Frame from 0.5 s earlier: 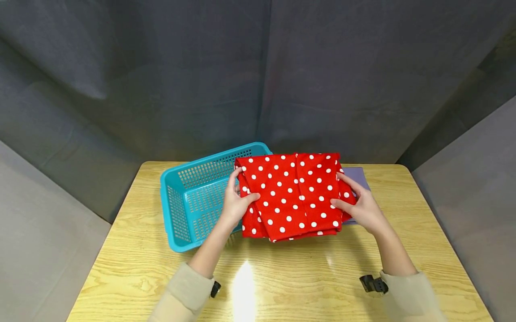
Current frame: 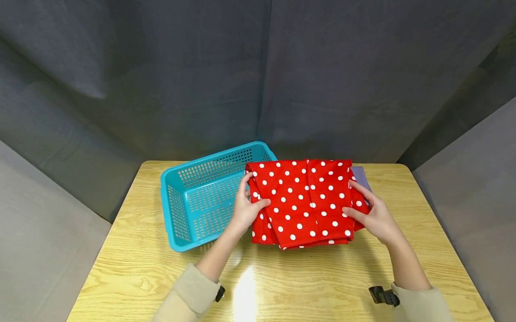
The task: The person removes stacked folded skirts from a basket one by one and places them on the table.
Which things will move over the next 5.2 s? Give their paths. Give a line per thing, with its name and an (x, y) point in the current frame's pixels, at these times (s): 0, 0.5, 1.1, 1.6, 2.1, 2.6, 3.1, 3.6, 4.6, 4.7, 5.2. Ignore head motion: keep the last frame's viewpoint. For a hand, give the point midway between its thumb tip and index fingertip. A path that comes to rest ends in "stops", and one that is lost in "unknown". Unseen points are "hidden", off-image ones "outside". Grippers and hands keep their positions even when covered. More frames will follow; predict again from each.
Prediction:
folded red polka-dot skirt: (305, 203) (315, 210) (325, 220) (333, 230) (340, 240) (346, 246) (351, 252) (356, 256) (361, 264) stops
left hand: (269, 184) (278, 190) (289, 198) (297, 208) (306, 218) (313, 223) (318, 229) (322, 234) (327, 242) stops
right hand: (350, 194) (361, 202) (371, 213) (380, 224) (385, 233) (391, 239) (395, 243) (400, 248) (407, 258) stops

